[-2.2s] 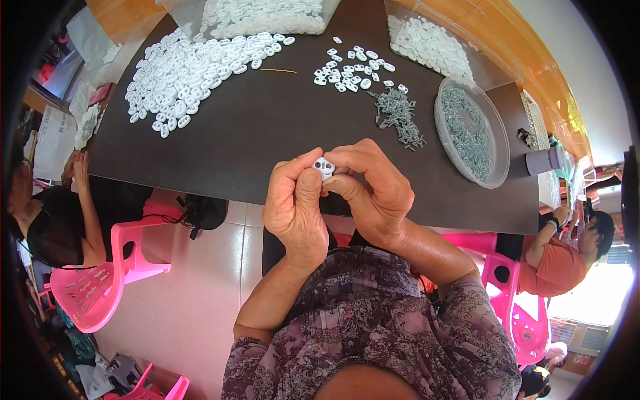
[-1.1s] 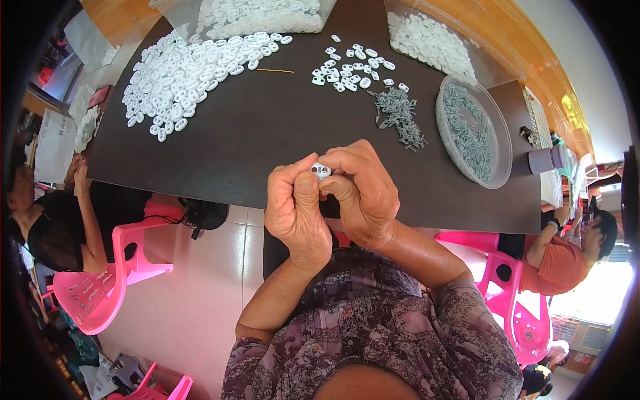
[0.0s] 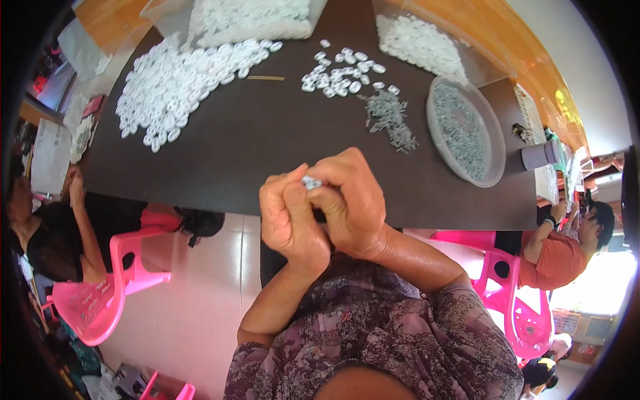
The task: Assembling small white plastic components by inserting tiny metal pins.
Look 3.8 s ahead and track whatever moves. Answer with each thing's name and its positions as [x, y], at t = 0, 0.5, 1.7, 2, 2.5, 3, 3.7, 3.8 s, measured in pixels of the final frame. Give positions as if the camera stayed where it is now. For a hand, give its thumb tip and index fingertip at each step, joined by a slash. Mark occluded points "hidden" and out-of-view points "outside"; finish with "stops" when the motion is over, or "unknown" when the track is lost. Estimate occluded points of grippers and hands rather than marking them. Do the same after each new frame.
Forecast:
white two-hole cord lock: [312, 183] [467, 10] hidden hidden hidden hidden hidden hidden
flat white two-hole insert: [378, 85] [378, 85] [371, 95] [346, 141] [340, 156] [350, 166] [326, 167] [327, 167]
left hand: [295, 184]/[303, 173] [299, 160]/[294, 141] [306, 159]/[302, 145] [337, 152]/[330, 134] [339, 157]/[336, 147] [344, 168]/[343, 158] [327, 167]/[325, 166] [328, 167]/[326, 166]
right hand: [316, 181]/[317, 173] [471, 10]/[473, 5] [380, 98]/[382, 96] [353, 142]/[353, 137] [350, 155]/[345, 147] [358, 168]/[352, 161] [409, 98]/[405, 96] [407, 99]/[404, 99]

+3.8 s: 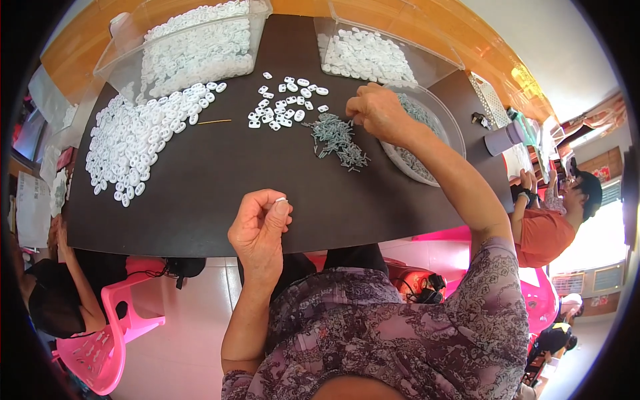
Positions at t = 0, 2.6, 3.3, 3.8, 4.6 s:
flat white two-hole insert: [282, 200] [277, 203] [274, 207] [277, 210] [268, 211]
left hand: [283, 200]/[282, 199] [280, 205]/[279, 201] [275, 205]/[277, 201] [280, 208]/[283, 203] [272, 207]/[275, 205]
right hand: [358, 114]/[355, 115] [345, 166]/[344, 164] [303, 195]/[300, 189] [297, 201]/[297, 189] [288, 199]/[288, 187]

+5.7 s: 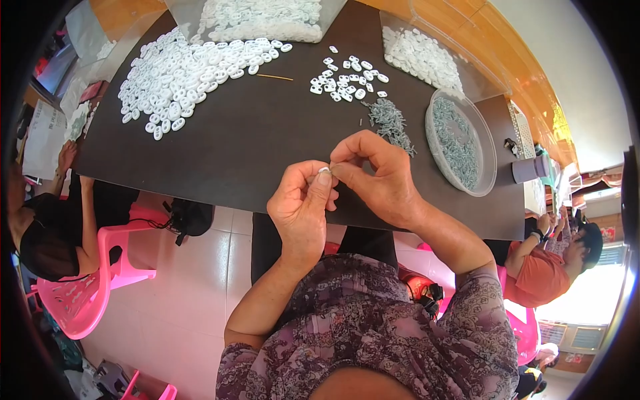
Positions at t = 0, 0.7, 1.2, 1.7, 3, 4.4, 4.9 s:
flat white two-hole insert: [324, 170] [322, 168] [320, 168] [315, 161] [317, 171] [327, 172] [337, 177]
white oval cord lock shell: [360, 94] [358, 97] [353, 114] [337, 151] [335, 158] [326, 164] [334, 168]
left hand: [325, 172]/[326, 169] [323, 170]/[323, 163] [321, 170]/[322, 165] [314, 162]/[316, 157] [320, 175]/[318, 162] [324, 171]/[318, 149] [328, 174]/[327, 156]
right hand: [338, 168]/[339, 160] [363, 94]/[365, 90] [361, 117]/[361, 109] [347, 151]/[341, 144] [344, 155]/[334, 151] [338, 176]/[330, 161] [340, 189]/[337, 160]

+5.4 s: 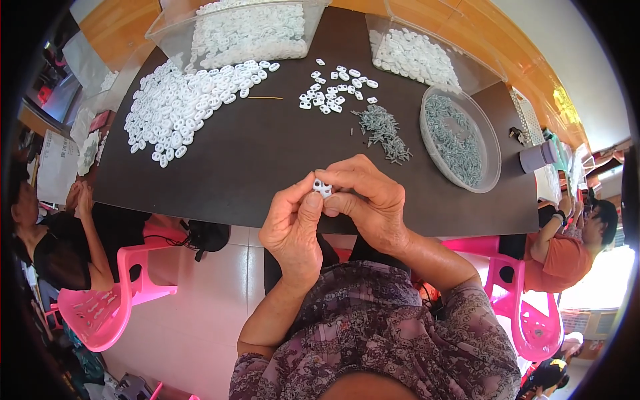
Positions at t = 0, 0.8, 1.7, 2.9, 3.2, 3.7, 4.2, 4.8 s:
flat white two-hole insert: [372, 100] [372, 100] [372, 100] [372, 100] [371, 101] [345, 136] [313, 161] [319, 167]
left hand: [314, 194]/[309, 176] [314, 203]/[312, 183] [312, 205]/[315, 191] [303, 169]/[302, 154] [304, 171]/[305, 156] [322, 164]/[325, 154] [308, 159]/[316, 157] [312, 167]/[317, 159]
right hand: [331, 204]/[323, 176] [327, 206]/[326, 182] [324, 205]/[329, 184] [384, 84]/[379, 78] [377, 97]/[375, 97] [357, 138]/[361, 133] [362, 119]/[359, 111] [361, 87]/[365, 87]

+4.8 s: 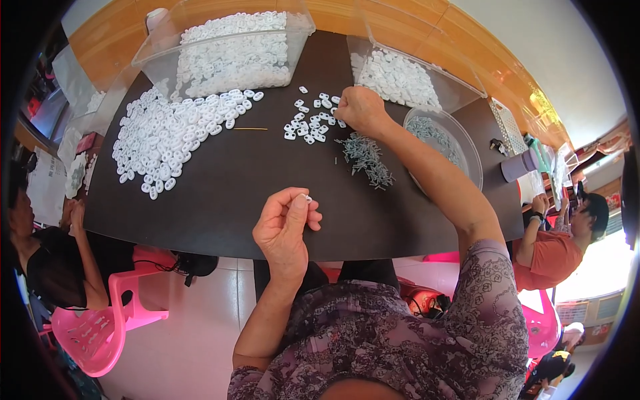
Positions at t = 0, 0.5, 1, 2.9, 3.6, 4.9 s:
flat white two-hole insert: [306, 198] [308, 196] [308, 198] [309, 212] [306, 201] [315, 208]
tiny grey metal spring pin: [335, 161] [335, 161] [332, 162] [314, 210] [313, 198] hidden
white oval cord lock shell: [337, 112] [337, 112] [337, 112] [337, 112] [337, 112] [326, 202]
left hand: [300, 197]/[304, 189] [300, 195]/[305, 189] [301, 195]/[305, 190] [310, 212]/[313, 207] [305, 200]/[308, 194] [314, 211]/[313, 195]
right hand: [344, 112]/[347, 111] [347, 152]/[341, 146] [341, 157]/[343, 156] [323, 209]/[323, 207] [351, 127]/[345, 118] [332, 194]/[326, 190]

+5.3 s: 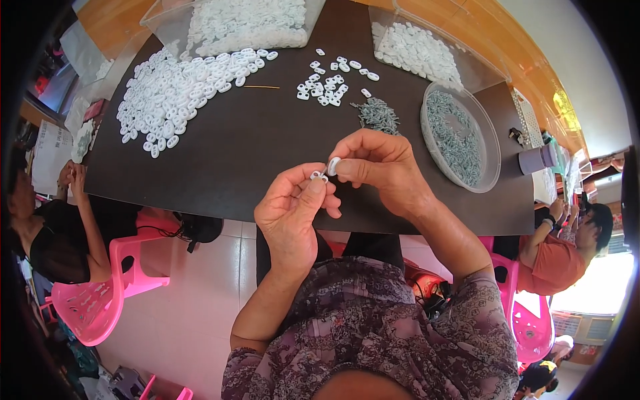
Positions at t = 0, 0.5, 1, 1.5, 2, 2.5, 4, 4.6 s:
flat white two-hole insert: [319, 177] [321, 179] [322, 180] [323, 177] [328, 179] [330, 180] [330, 188] [329, 190]
white oval cord lock shell: [334, 166] [332, 163] [329, 163] [328, 168] [331, 170] [332, 173] [329, 181] [329, 184]
left hand: [317, 179]/[320, 166] [324, 183]/[322, 169] [325, 183]/[323, 170] [327, 180]/[319, 159] [328, 182]/[322, 157] [325, 178]/[324, 158] [321, 187]/[321, 169] [318, 192]/[321, 179]
right hand: [340, 166]/[333, 159] [341, 161]/[334, 156] [339, 162]/[332, 155] [338, 166]/[334, 160] [344, 170]/[338, 165] [340, 187]/[338, 165] [334, 197]/[338, 170] [328, 195]/[336, 174]

